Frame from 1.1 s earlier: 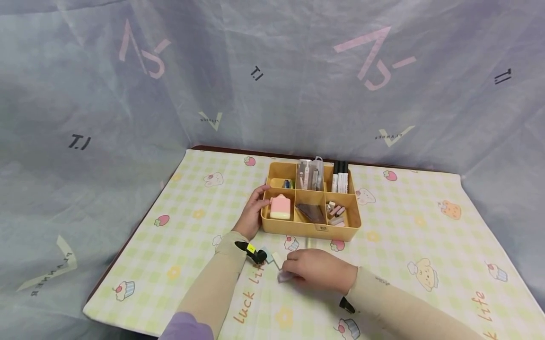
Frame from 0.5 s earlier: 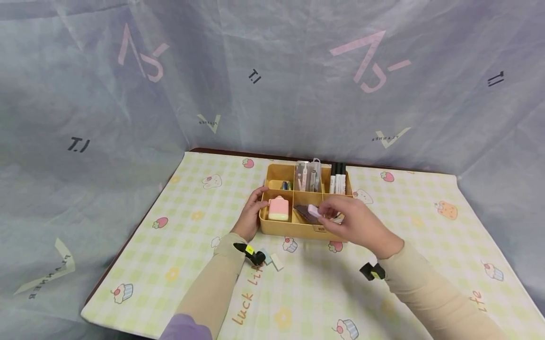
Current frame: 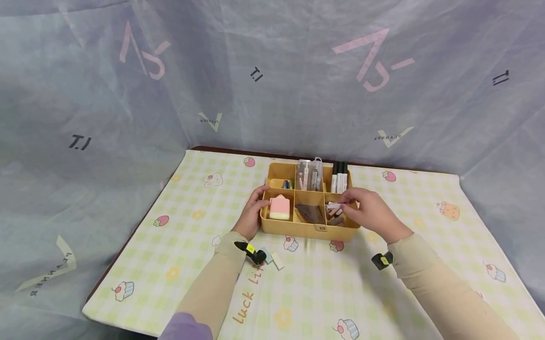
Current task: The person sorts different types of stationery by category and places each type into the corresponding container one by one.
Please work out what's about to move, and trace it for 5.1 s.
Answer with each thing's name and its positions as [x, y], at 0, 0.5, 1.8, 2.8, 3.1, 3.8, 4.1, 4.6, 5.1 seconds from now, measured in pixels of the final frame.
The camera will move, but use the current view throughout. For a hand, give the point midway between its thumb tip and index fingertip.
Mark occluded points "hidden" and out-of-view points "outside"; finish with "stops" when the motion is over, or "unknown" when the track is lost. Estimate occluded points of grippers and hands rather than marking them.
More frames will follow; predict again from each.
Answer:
cream white eraser: [278, 261] [278, 261] [278, 261] [300, 208] [327, 200] [338, 210] [338, 213] [338, 217] [339, 220]
right hand: [342, 205] [343, 208] [279, 248] [299, 212] [326, 201] [338, 212] [337, 214] [310, 208] [265, 253]

